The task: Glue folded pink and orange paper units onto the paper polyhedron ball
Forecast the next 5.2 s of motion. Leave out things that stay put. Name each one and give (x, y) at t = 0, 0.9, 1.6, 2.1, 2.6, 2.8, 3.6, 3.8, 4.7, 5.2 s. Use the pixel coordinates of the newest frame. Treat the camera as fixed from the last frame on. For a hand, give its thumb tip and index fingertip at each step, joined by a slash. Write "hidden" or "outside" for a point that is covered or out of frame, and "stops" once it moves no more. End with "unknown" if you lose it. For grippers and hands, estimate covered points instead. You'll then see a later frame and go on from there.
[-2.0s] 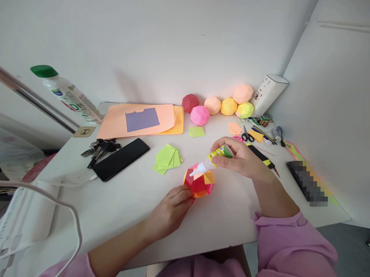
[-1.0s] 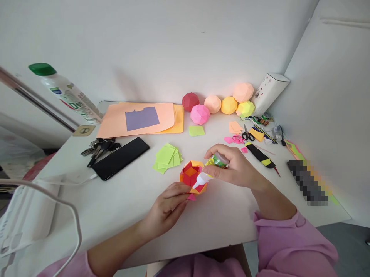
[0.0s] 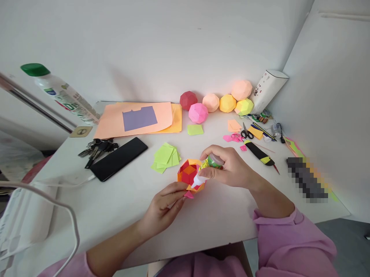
small glue bottle with yellow-green label: (205, 171) (206, 171) (210, 170) (238, 130) (232, 141) (231, 141) (236, 143) stops
folded pink paper unit: (189, 195) (188, 195) (188, 194) (187, 195) (186, 195) (185, 194) (180, 191) (180, 191) (189, 198) (210, 166)
left hand: (182, 197)/(194, 194) (181, 198)/(194, 194) (181, 197)/(193, 195) (182, 196)/(193, 195) (181, 197)/(193, 195) (181, 196)/(192, 195) (176, 192)/(184, 195) (175, 192)/(185, 195) (183, 200)/(194, 196) (191, 198)/(177, 166)
right hand: (196, 175)/(203, 164) (197, 175)/(203, 166) (200, 172)/(208, 163) (241, 132)/(238, 134) (227, 146)/(234, 139) (229, 146)/(235, 139) (228, 147)/(238, 138) (228, 149)/(238, 137) (195, 201)/(197, 203) (213, 165)/(212, 170)

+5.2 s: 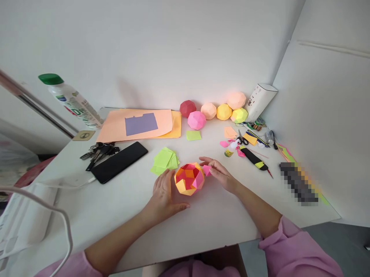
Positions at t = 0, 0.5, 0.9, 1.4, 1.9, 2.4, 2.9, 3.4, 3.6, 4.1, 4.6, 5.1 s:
unfinished pink and orange paper polyhedron ball: (189, 179) (186, 175) (176, 181) (181, 191) (182, 195) (183, 196) (183, 196) (183, 196) (183, 196) (183, 196) (183, 195) (182, 193)
folded pink paper unit: (206, 169) (205, 174) (199, 184) (201, 185) (198, 193) (196, 195) stops
left hand: (189, 201)/(176, 170) (172, 177)/(179, 167) (162, 171)/(178, 166) (166, 182)/(187, 180) (178, 191)/(183, 176) (178, 191)/(184, 178) (178, 190)/(183, 178) (178, 190)/(183, 180) (178, 190)/(183, 180) (178, 190)/(183, 179) (179, 191)/(182, 179) (177, 188)/(181, 175)
right hand: (209, 168)/(209, 173) (209, 172)/(204, 174) (202, 182)/(200, 185) (204, 182)/(202, 185) (199, 188)/(197, 193) (196, 189)/(194, 194) (196, 190)/(194, 195) (197, 189)/(195, 194) (196, 189)/(194, 195) (196, 190)/(196, 197) stops

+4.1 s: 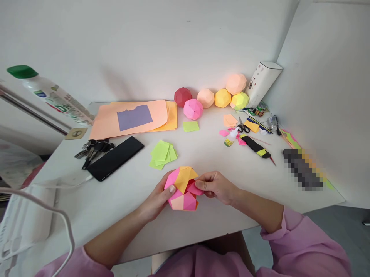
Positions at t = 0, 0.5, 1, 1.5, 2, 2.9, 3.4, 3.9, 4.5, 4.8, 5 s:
left hand: (176, 184)/(182, 172) (176, 185)/(181, 171) (175, 181)/(180, 168) (174, 181)/(186, 173) (174, 181)/(186, 173) (174, 184)/(182, 173) (174, 186)/(181, 173) (174, 187)/(181, 171) (177, 189)/(182, 173) stops
right hand: (194, 183)/(195, 189) (195, 181)/(197, 188) (196, 181)/(197, 187) (196, 185)/(192, 187) (196, 186)/(192, 187) (194, 186)/(195, 191) (195, 186)/(196, 189) (195, 189)/(199, 188) (194, 192)/(200, 189) (194, 193)/(202, 188) (194, 195)/(204, 188)

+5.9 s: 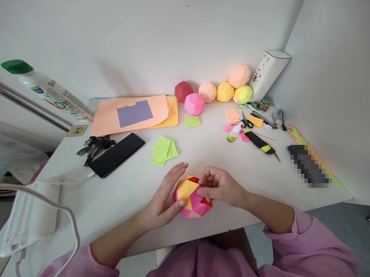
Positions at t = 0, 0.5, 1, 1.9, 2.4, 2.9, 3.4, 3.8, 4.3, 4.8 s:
unfinished pink and orange paper polyhedron ball: (193, 197) (188, 205) (187, 206) (191, 204) stops
folded pink paper unit: (197, 198) (193, 209) (193, 211) (193, 217) (196, 216) (194, 217) (193, 219) stops
left hand: (186, 200)/(188, 172) (186, 210)/(193, 198) (188, 217)/(191, 199) (184, 210)/(192, 211) (189, 216)/(190, 211) (185, 214)/(190, 216) (185, 213)/(190, 215) (184, 206)/(191, 212) (181, 209)/(188, 216) (184, 213)/(188, 220)
right hand: (197, 193)/(203, 185) (194, 207)/(193, 203) (198, 207)/(192, 208) (198, 210)/(194, 213) (199, 209)/(196, 216) (200, 206)/(198, 217) (202, 205)/(198, 217) (202, 206)/(197, 219) stops

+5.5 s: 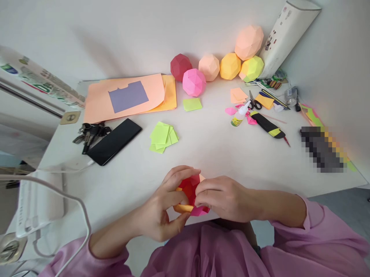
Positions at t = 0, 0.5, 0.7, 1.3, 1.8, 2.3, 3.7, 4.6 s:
unfinished pink and orange paper polyhedron ball: (191, 195) (191, 196) (191, 196) (193, 195) (193, 195) (191, 196) (187, 187) (188, 186)
folded pink paper unit: (197, 210) (197, 211) (196, 212) (196, 208) (196, 209) (197, 211) (188, 192) (186, 195)
left hand: (184, 208)/(190, 214) (185, 207)/(188, 216) (184, 206)/(189, 215) (187, 195)/(192, 203) (188, 198)/(192, 205) (188, 205)/(191, 209) (188, 197)/(187, 202) (188, 195)/(193, 201)
right hand: (206, 195)/(200, 209) (206, 196)/(200, 210) (204, 199)/(200, 212) (195, 197)/(195, 205) (196, 200)/(197, 203) (197, 200)/(199, 206) (198, 194)/(199, 192) (194, 199)/(196, 196)

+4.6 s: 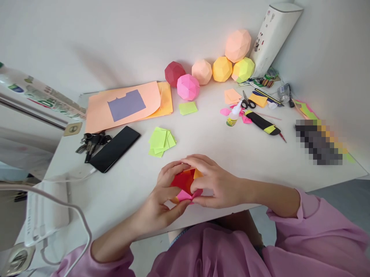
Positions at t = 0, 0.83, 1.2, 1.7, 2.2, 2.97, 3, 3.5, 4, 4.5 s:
unfinished pink and orange paper polyhedron ball: (186, 187) (183, 172) (188, 170) (189, 171) (187, 177) stops
folded pink paper unit: (184, 195) (181, 173) (188, 181) (191, 171) (186, 179) (193, 171) stops
left hand: (187, 195)/(191, 201) (180, 186)/(182, 196) (187, 185)/(185, 173) (191, 188)/(181, 156) (185, 191)/(185, 171) (195, 192)/(186, 162) stops
right hand: (192, 199)/(194, 196) (193, 189)/(182, 193) (194, 184)/(196, 186) (193, 178)/(195, 177) (191, 187)/(194, 183) (192, 186)/(196, 181) (192, 187)/(196, 181) (192, 178)/(197, 179) (192, 182)/(197, 179) (192, 187)/(195, 177)

